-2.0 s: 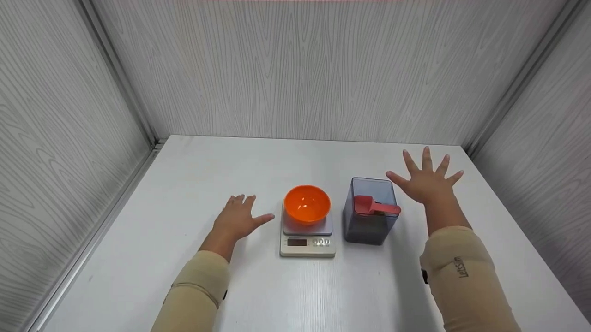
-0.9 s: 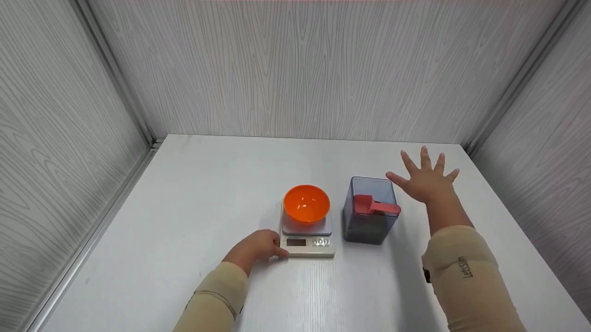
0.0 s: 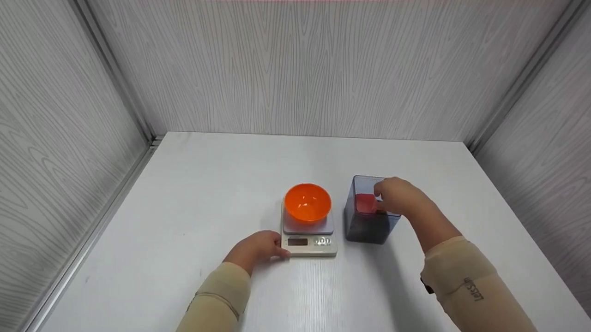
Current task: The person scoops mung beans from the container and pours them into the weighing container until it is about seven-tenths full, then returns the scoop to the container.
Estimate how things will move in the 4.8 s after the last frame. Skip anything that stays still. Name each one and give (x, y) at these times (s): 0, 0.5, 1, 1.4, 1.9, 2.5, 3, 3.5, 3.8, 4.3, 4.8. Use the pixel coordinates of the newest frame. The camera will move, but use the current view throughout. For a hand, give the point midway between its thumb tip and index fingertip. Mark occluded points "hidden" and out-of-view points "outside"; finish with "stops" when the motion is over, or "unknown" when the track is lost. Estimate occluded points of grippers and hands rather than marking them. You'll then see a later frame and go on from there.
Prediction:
red plastic scoop: (371, 205) (369, 203) (378, 200) (383, 208) (375, 213) (371, 212) (370, 211) (370, 206) (372, 207) (377, 205) (382, 204)
right hand: (373, 198) (372, 197) (388, 193) (390, 196) (375, 202) (375, 207) (369, 208) (372, 205) (375, 205) (382, 201) (391, 202)

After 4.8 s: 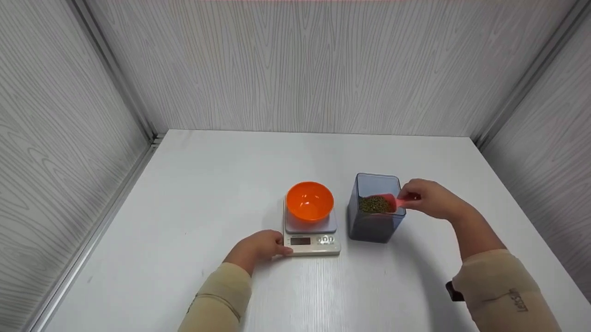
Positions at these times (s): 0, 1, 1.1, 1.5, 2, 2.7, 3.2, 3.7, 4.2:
red plastic scoop: (386, 203) (391, 203) (391, 202) (389, 192) (361, 181) (344, 187) stops
right hand: (395, 200) (402, 201) (402, 201) (400, 190) (372, 180) (353, 184) stops

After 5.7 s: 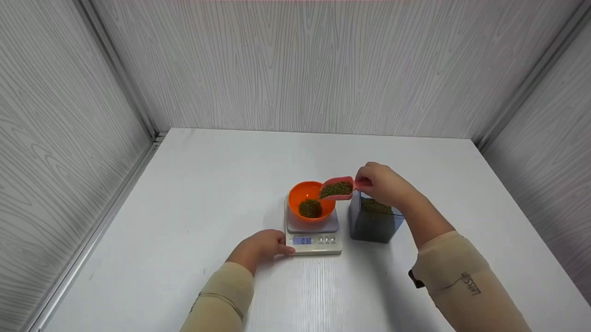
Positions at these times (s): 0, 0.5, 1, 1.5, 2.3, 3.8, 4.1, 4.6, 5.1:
red plastic scoop: (343, 188) (338, 189) (329, 191) (332, 188) (338, 190) (392, 180) (390, 192) (383, 198) (379, 206)
right hand: (352, 182) (347, 185) (339, 185) (342, 183) (346, 184) (405, 176) (403, 184) (389, 187) (382, 195)

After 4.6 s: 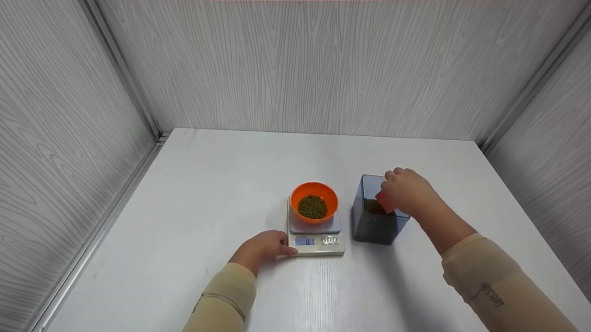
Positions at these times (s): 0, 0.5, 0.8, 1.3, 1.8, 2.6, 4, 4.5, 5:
red plastic scoop: (386, 200) (382, 208) (382, 207) (381, 208) (377, 209) (375, 208) (386, 205) stops
right hand: (392, 189) (385, 196) (385, 198) (383, 202) (376, 205) (377, 205) (394, 201) (399, 202) (399, 202)

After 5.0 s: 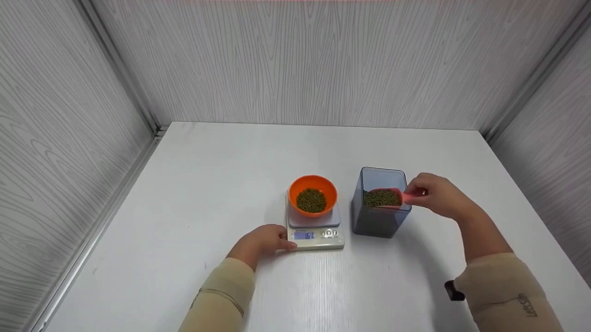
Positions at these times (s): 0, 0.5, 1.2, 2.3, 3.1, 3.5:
red plastic scoop: (390, 197) (391, 198) (394, 197) (398, 186) (361, 175) (355, 177)
right hand: (400, 195) (401, 194) (404, 194) (408, 184) (373, 172) (365, 173)

